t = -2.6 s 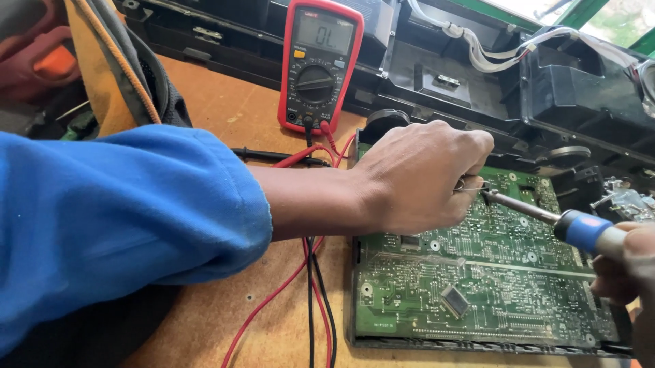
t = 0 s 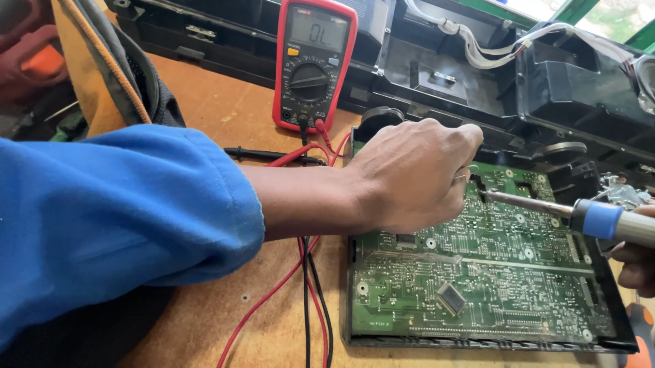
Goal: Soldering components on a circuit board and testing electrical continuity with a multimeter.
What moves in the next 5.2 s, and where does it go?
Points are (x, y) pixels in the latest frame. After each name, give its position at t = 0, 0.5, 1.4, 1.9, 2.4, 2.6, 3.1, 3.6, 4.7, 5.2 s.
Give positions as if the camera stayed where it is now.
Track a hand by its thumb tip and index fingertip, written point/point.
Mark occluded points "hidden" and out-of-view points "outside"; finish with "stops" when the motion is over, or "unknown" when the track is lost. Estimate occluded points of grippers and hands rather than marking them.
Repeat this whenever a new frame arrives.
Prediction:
blue and grey soldering iron: hidden hidden (585, 234) (572, 240) (552, 239) (570, 236) (562, 240) outside (593, 207) (569, 217)
looped silver solder wire: (461, 175) (460, 175) (463, 182) (464, 181) (460, 181) (460, 181) (461, 172) (496, 166) (376, 145) (360, 143)
left hand: (447, 168)/(447, 178) (449, 169)/(446, 177) (454, 174)/(449, 181) (454, 173)/(450, 182) (450, 174)/(446, 182) (449, 174)/(445, 182) (453, 159)/(452, 175) (512, 176)/(511, 194) (401, 163)/(390, 166) (382, 157)/(354, 164)

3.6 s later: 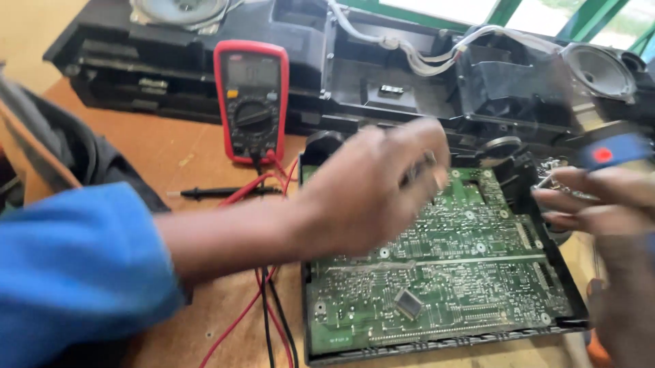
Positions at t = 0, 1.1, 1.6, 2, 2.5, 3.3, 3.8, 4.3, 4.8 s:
blue and grey soldering iron: (612, 151) (535, 190) (529, 200) (513, 231) (451, 211) (437, 225) (433, 225) stops
looped silver solder wire: (422, 169) (316, 164) (305, 163) (317, 169) (321, 174) stops
left hand: (437, 176)/(438, 192) (340, 177)/(333, 181) (328, 173)/(303, 184) (328, 174)/(297, 190) (325, 181)/(302, 192) (323, 182)/(300, 191) (320, 183)/(300, 190) stops
right hand: (563, 213)/(568, 191) (548, 219)/(552, 202) (575, 204)/(545, 180) (554, 251)/(530, 216) (491, 221)/(471, 192) (461, 256)/(454, 218) (458, 260)/(452, 218) (458, 262)/(453, 218) (451, 265)/(448, 221)

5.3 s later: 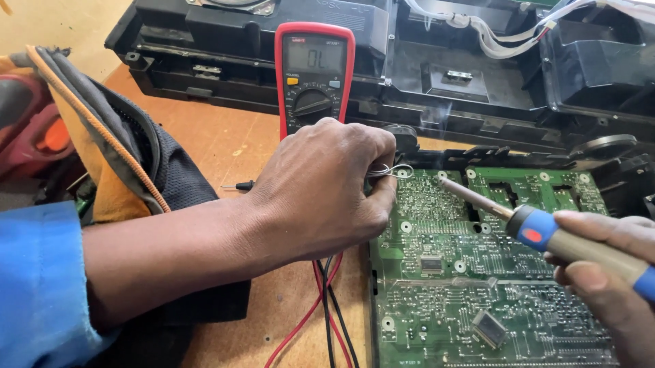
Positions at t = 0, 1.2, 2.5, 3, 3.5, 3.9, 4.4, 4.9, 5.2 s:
blue and grey soldering iron: (534, 228) (520, 237) (642, 186) (598, 236) (614, 224) (535, 164) (518, 171) stops
looped silver solder wire: (386, 172) (380, 177) (375, 154) (364, 134) (354, 125) (366, 125) stops
left hand: (380, 179)/(355, 189) (377, 185)/(356, 192) (377, 157)/(366, 160) (374, 143)/(345, 157) (358, 158)/(323, 156) (360, 159)/(327, 146) (359, 158)/(321, 140) (363, 159)/(323, 136) (364, 159)/(321, 134)
right hand: (579, 263)/(563, 220) (553, 280)/(543, 230) (624, 278)/(618, 220) (618, 281)/(642, 229) (630, 194)/(603, 239) (593, 155)/(565, 158) (577, 153)/(542, 162) (571, 160)/(542, 160) (565, 171)/(537, 161)

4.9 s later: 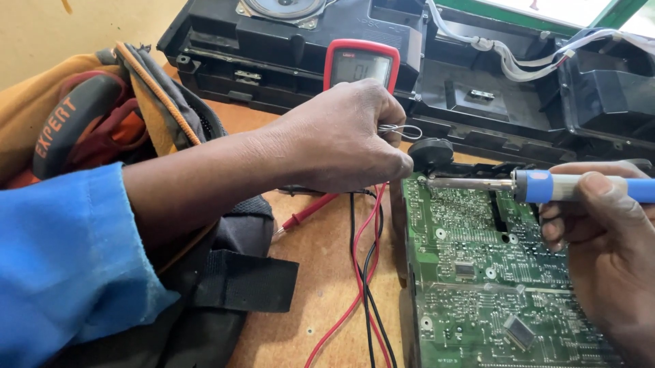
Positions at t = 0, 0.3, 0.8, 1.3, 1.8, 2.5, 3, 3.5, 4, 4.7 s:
blue and grey soldering iron: (536, 187) (533, 190) (535, 189) (527, 191) (522, 196) (515, 209) (514, 209) (526, 206) (518, 211) (516, 212)
left hand: (392, 167)/(358, 144) (393, 167)/(357, 142) (397, 160)/(357, 141) (395, 168)/(365, 159) (397, 171)/(363, 160) (397, 172)/(362, 160) (394, 168)/(358, 150) (395, 174)/(365, 162) (401, 180)/(365, 170) (400, 179)/(364, 170)
right hand: (588, 179)/(558, 178) (583, 190)/(554, 179) (589, 186)/(558, 178) (578, 188)/(550, 180) (572, 203)/(548, 185) (561, 228)/(547, 197) (563, 226)/(546, 197) (579, 219)/(554, 193) (571, 223)/(549, 199) (568, 228)/(548, 200)

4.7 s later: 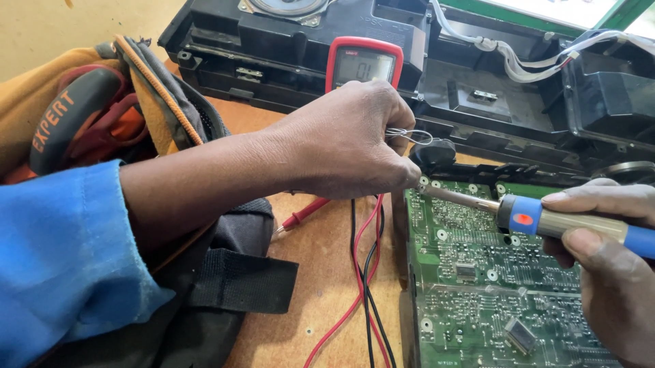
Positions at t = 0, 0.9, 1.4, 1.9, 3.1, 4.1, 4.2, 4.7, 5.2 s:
blue and grey soldering iron: (522, 215) (539, 211) (545, 208) (550, 206) (545, 206) (538, 208) (533, 206) (530, 204) (523, 208)
looped silver solder wire: (406, 134) (409, 138) (415, 145) (407, 142) (408, 123) (398, 124) (396, 125) stops
left hand: (405, 180)/(370, 170) (406, 174)/(373, 164) (410, 165)/(382, 161) (409, 146)/(412, 161) (405, 149)/(396, 160) (399, 161)/(371, 161) (400, 160)/(368, 158) (398, 156)/(366, 158) (400, 161)/(365, 156)
right hand: (575, 231)/(555, 203) (594, 233)/(571, 199) unknown

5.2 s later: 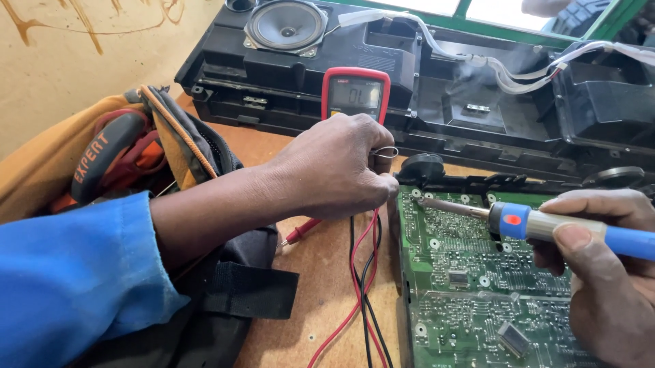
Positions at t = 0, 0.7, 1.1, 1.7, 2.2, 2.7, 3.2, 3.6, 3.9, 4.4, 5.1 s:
blue and grey soldering iron: (511, 220) (514, 219) (519, 224) (504, 226) (503, 226) (511, 223) (519, 227) (515, 227) (526, 223) (520, 221) (506, 240)
looped silver solder wire: (383, 152) (383, 148) (385, 150) (381, 153) (383, 153) (385, 150) (385, 154) (386, 155) (394, 158) stops
left hand: (389, 181)/(356, 178) (388, 179)/(354, 175) (386, 185)/(357, 179) (378, 184)/(354, 181) (387, 187)/(358, 183) (384, 184)/(356, 178) (386, 183)/(362, 180) (386, 183)/(373, 188) (388, 190)/(375, 197) (387, 193)/(370, 196) (386, 194)/(367, 195)
right hand: (568, 227)/(556, 207) (571, 225)/(560, 208) (578, 236)/(564, 213) (557, 229)/(547, 215) (555, 232)/(549, 213) (567, 231)/(556, 211) (571, 237)/(558, 215) (571, 229)/(561, 213) (590, 226)/(570, 213) (579, 218)/(562, 209) (554, 271)/(554, 230)

